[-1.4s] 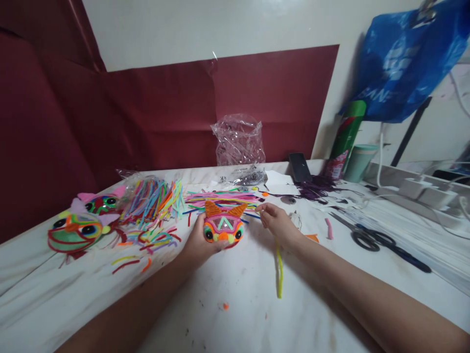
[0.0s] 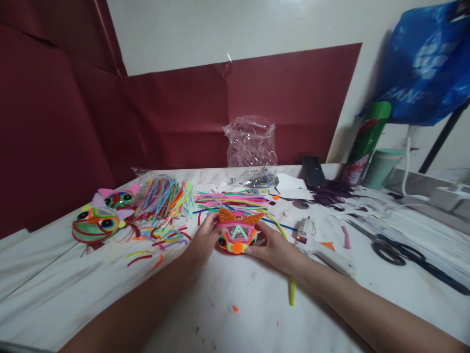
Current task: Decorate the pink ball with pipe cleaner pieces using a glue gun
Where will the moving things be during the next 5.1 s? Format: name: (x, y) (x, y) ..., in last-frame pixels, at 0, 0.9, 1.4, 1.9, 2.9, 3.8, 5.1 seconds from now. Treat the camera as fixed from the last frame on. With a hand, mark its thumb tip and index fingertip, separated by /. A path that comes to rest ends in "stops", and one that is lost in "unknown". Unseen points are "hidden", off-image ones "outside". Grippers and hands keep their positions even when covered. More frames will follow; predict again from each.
white glue gun: (323, 256) (323, 256) (307, 235) (309, 238) (328, 243) stops
left hand: (228, 226)/(226, 213) (238, 243)/(229, 215) (238, 245)/(226, 217) unknown
right hand: (243, 249)/(246, 232) (255, 221)/(254, 220) (304, 247)/(311, 249) (319, 246)/(309, 241) (261, 207)/(266, 222) (256, 212)/(259, 221) (240, 234)/(241, 220)

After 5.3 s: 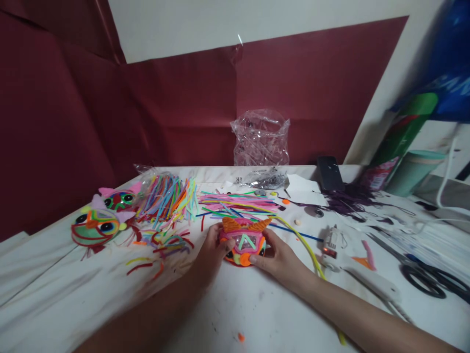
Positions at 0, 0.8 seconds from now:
left hand: (235, 239)/(231, 224) (221, 228)/(220, 223)

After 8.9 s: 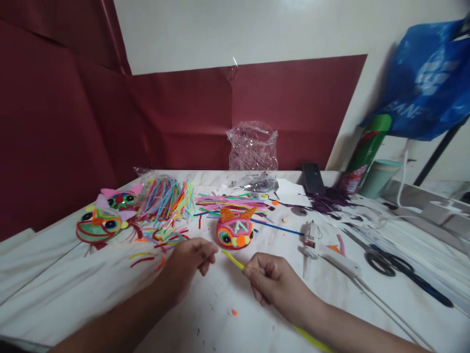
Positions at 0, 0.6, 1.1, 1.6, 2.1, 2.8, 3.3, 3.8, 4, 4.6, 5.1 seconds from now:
long yellow pipe cleaner: (303, 332) (233, 276) (300, 272) (309, 258) (312, 251) (282, 218) (290, 232) (291, 236) (291, 237) (293, 239) (307, 247)
left hand: (217, 245)/(215, 259) (229, 258)/(225, 275) (222, 246)/(213, 258) (220, 220)/(217, 212) (229, 223)/(227, 215) (232, 226)/(227, 216) (232, 228)/(227, 217) (231, 228)/(228, 217) (231, 228)/(229, 217) stops
right hand: (240, 267)/(252, 284) (243, 288)/(247, 299) (237, 263)/(239, 273) (247, 239)/(252, 245) (246, 239)/(245, 244) (244, 234)/(240, 240) (250, 241)/(240, 243) (251, 242)/(239, 244) (251, 242)/(239, 242) (249, 242)/(241, 245) (251, 235)/(250, 243)

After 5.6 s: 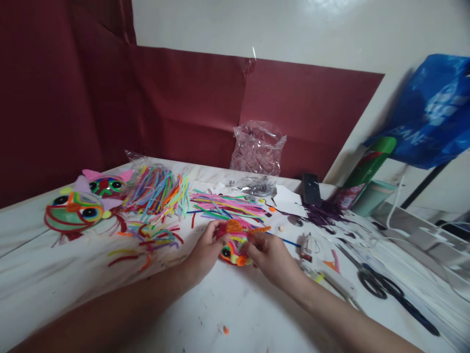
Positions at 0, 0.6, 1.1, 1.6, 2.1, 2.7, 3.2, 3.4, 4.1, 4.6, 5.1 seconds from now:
pink ball with decorated face: (234, 244) (233, 243) (232, 244) (233, 244) (248, 248) stops
long yellow pipe cleaner: (318, 278) (236, 246) (235, 247) (286, 301) (287, 306) (235, 258) (247, 271) (249, 277) (286, 291) (279, 301) (289, 336)
black-handled scissors: (367, 274) (367, 274) (367, 274) (367, 274) (367, 274) (367, 274) (367, 274) (367, 274) (369, 270) (371, 267) (395, 262)
left hand: (231, 235)/(229, 224) (232, 235)/(230, 225) (226, 236)/(228, 225) (232, 237)/(230, 225) (229, 249)/(228, 259) (232, 265)/(228, 274) (236, 271)/(231, 280) (241, 278)/(234, 290) (249, 284)/(233, 295) (250, 283)/(236, 292) (247, 284)/(242, 279)
right hand: (250, 247)/(248, 256) (246, 256)/(247, 267) (245, 258)/(246, 268) (249, 258)/(249, 265) (249, 258)/(253, 269) (244, 270)/(249, 283) (258, 266)/(255, 274) (259, 273)/(258, 282) (365, 251)/(351, 248) (375, 268)/(379, 277) (379, 266)/(384, 256)

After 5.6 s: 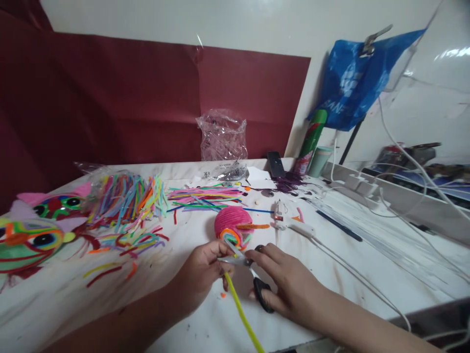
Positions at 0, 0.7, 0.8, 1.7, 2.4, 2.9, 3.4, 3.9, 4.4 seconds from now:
pink ball with decorated face: (234, 227) (234, 227) (234, 227) (234, 227) (233, 226) (224, 221) (227, 224) stops
long yellow pipe cleaner: (242, 312) (237, 319) (235, 320) (271, 273) (257, 234) (235, 220) (233, 226) (230, 233) (232, 232)
black-handled scissors: (252, 273) (249, 274) (249, 269) (332, 219) stops
left hand: (235, 265)/(234, 261) (230, 264)/(227, 265) (232, 262)/(229, 263) (234, 252)/(226, 255) (246, 244)/(237, 214) (233, 224)/(224, 202) (236, 231)/(228, 204) (233, 221)/(229, 205) (234, 221)/(229, 205)
right hand: (257, 286)/(241, 254) (254, 279)/(244, 259) (252, 277)/(244, 264) (337, 204)/(336, 207) (265, 240)/(260, 245) (247, 224)/(240, 230) unknown

